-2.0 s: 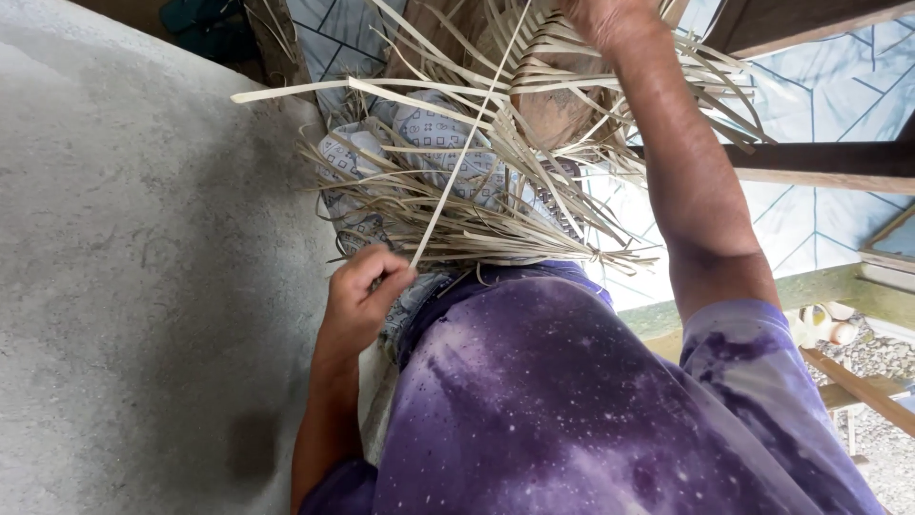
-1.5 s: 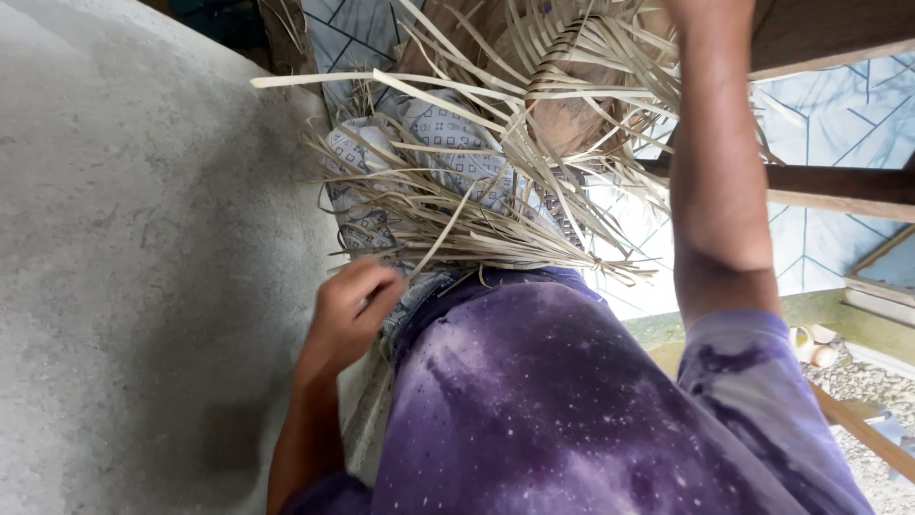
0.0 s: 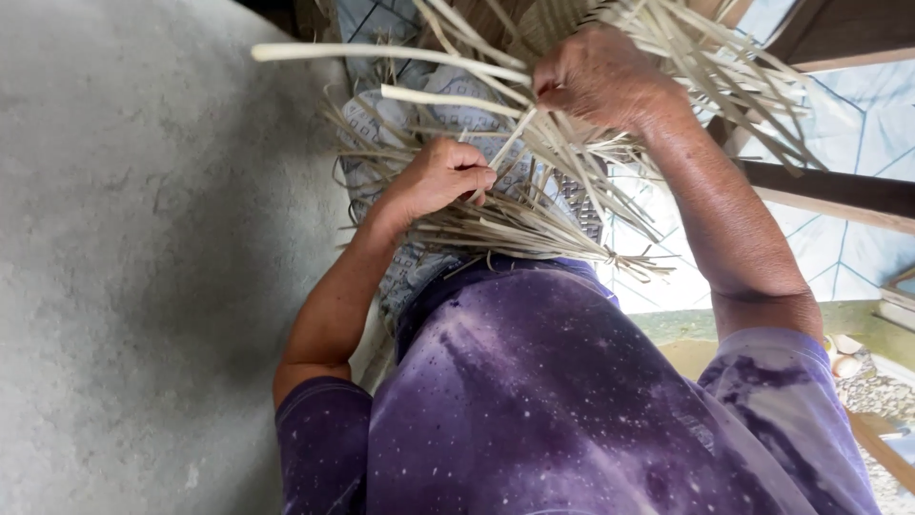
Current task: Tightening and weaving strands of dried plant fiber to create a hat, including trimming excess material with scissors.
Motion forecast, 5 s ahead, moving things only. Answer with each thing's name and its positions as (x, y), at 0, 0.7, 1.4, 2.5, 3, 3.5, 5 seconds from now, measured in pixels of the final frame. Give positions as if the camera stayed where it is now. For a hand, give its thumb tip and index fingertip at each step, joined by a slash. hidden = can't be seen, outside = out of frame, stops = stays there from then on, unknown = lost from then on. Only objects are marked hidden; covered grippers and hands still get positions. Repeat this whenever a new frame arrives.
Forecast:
partly woven straw hat: (593, 50) (566, 38) (584, 39) (601, 51) stops
single dried fiber strand: (512, 139) (471, 163) (505, 122) hidden hidden hidden hidden
left hand: (488, 180)/(486, 191) (423, 234)/(417, 247) (492, 137)/(495, 128) (511, 122)/(506, 134) (508, 126)/(502, 133) (510, 124)/(506, 130) (514, 133)/(511, 113)
right hand: (538, 101)/(537, 101) (534, 93)/(530, 87) (523, 103)/(525, 98) (524, 131)/(517, 117) (529, 115)/(540, 130) (559, 114)/(548, 91) (521, 115)/(528, 115)

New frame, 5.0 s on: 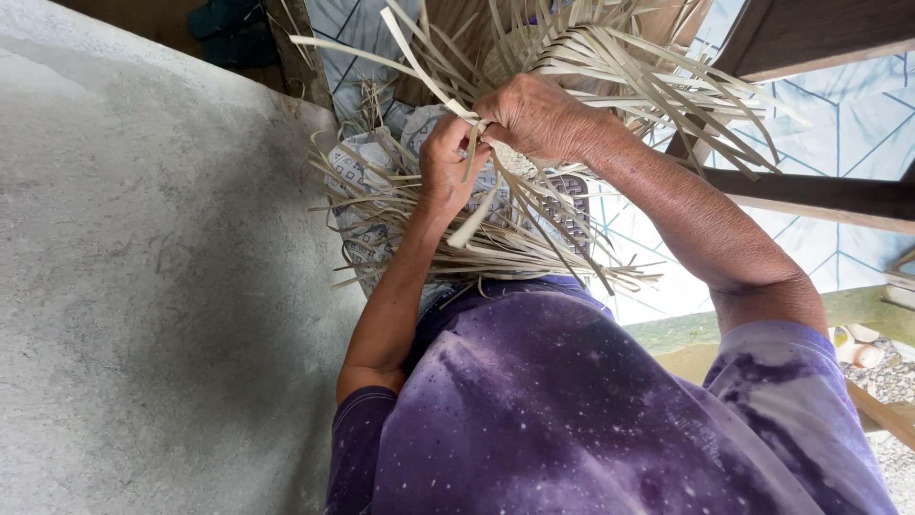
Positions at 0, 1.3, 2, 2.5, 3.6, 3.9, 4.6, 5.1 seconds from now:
left hand: (491, 151)/(485, 134) (497, 141)/(496, 133) (497, 139)/(497, 134) (501, 133)/(499, 125) (496, 135)/(487, 123) (499, 139)/(495, 120) (502, 130)/(502, 131) (507, 123)/(509, 119)
right hand: (494, 135)/(501, 134) (502, 144)/(504, 140) (502, 124)/(500, 123) (509, 144)/(503, 143) (508, 101)/(507, 111) (498, 123)/(481, 121) (548, 130)/(520, 135) (523, 135)/(524, 134)

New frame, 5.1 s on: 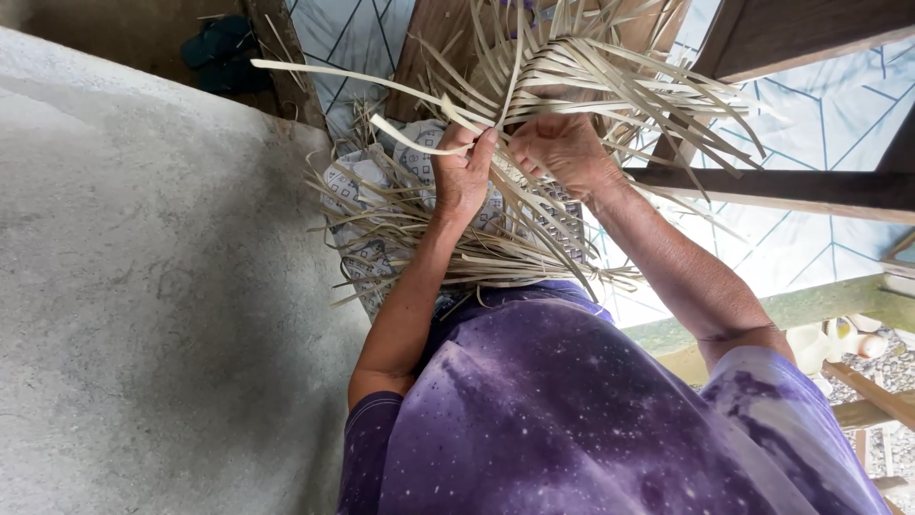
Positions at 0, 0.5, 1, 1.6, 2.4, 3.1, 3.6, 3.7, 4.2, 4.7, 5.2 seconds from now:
right hand: (512, 141)/(513, 140) (503, 134)/(497, 147) (487, 87)/(461, 82) (526, 142)/(526, 145) (587, 218)/(586, 206) (669, 228)/(647, 238) (524, 194)/(516, 189) (528, 184)/(515, 180) (534, 140)/(525, 142) (519, 163)/(520, 160) (619, 231)/(617, 227)

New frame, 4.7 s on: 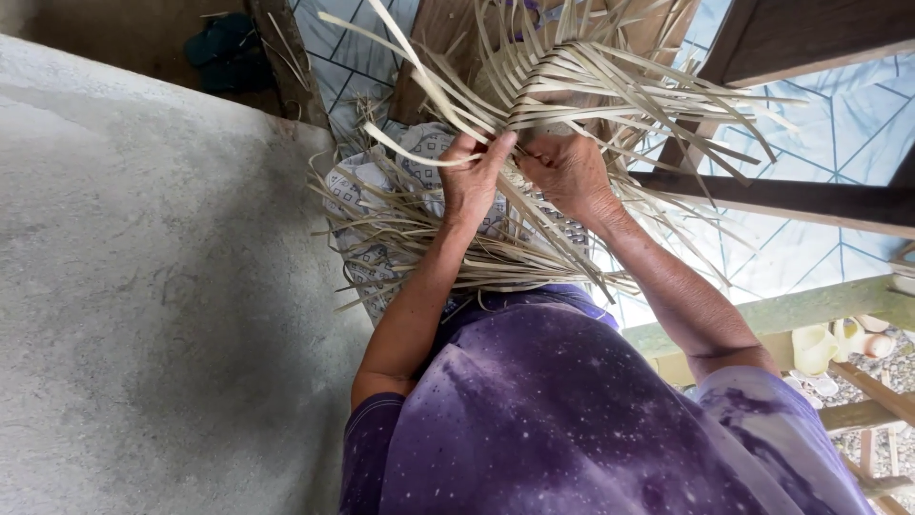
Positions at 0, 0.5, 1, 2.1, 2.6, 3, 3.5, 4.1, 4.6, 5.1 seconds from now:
left hand: (512, 135)/(504, 128) (498, 131)/(494, 134) (494, 135)/(485, 127) (496, 136)/(498, 124) (497, 133)/(495, 130) (507, 134)/(497, 132) (489, 146)/(492, 136) (481, 151)/(481, 139) (479, 158)/(478, 146) (477, 157)/(474, 159)
right hand: (522, 165)/(524, 163) (624, 236)/(621, 231) (707, 264)/(673, 273) (491, 146)/(498, 140) (490, 183)/(498, 175) (461, 209)/(451, 205) (523, 123)/(526, 119) (483, 112)/(482, 116) (492, 102)/(489, 91) (469, 147)/(468, 148)

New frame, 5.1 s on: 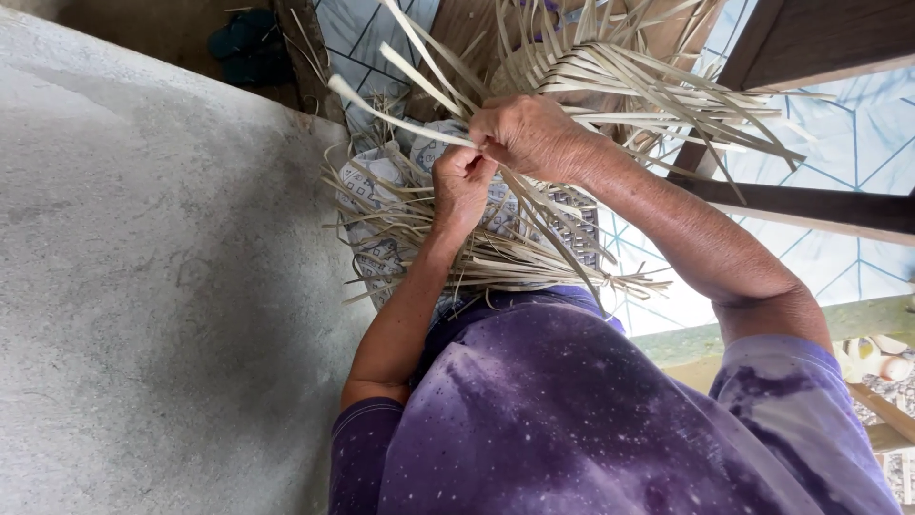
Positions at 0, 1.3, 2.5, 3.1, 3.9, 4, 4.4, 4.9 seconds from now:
left hand: (496, 158)/(493, 160) (500, 153)/(501, 147) (499, 153)/(495, 145) (509, 141)/(509, 141) (502, 134)/(502, 133) (502, 134)/(502, 134) (503, 147)/(502, 132) (503, 143)/(503, 130)
right hand: (489, 147)/(488, 149) (526, 159)/(515, 159) (498, 128)/(484, 134) (523, 174)/(519, 173) (536, 172)/(526, 167) (536, 170)/(527, 168) (512, 126)/(496, 125) (514, 110)/(513, 130)

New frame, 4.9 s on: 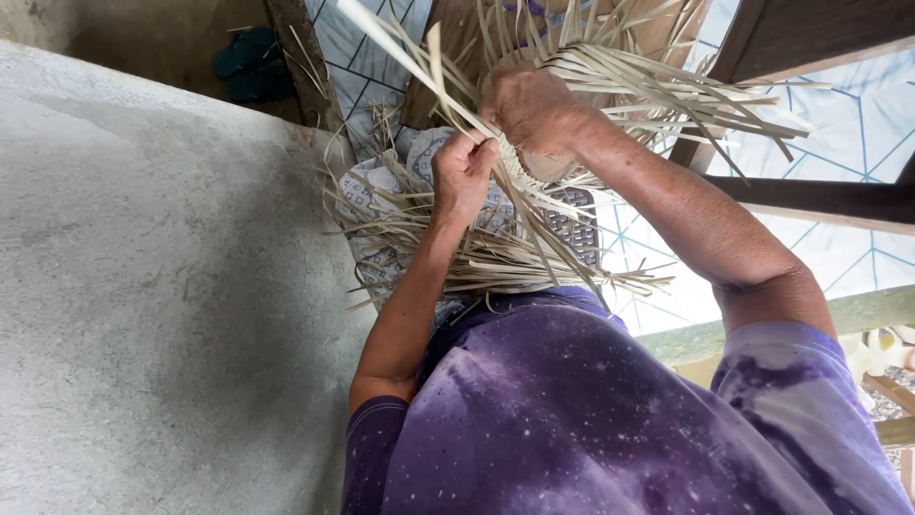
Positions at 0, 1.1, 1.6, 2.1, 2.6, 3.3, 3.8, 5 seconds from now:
left hand: (496, 148)/(495, 135) (508, 138)/(506, 137) (504, 148)/(504, 135) (508, 138)/(506, 128) (505, 136)/(504, 127) (509, 138)/(510, 132) (514, 144)/(508, 132) (509, 135)/(510, 135)
right hand: (505, 116)/(505, 135) (517, 140)/(523, 149) (498, 107)/(506, 111) (485, 110)/(487, 117) (501, 122)/(497, 124) (545, 130)/(546, 128) (536, 144)/(533, 149) (518, 126)/(524, 134)

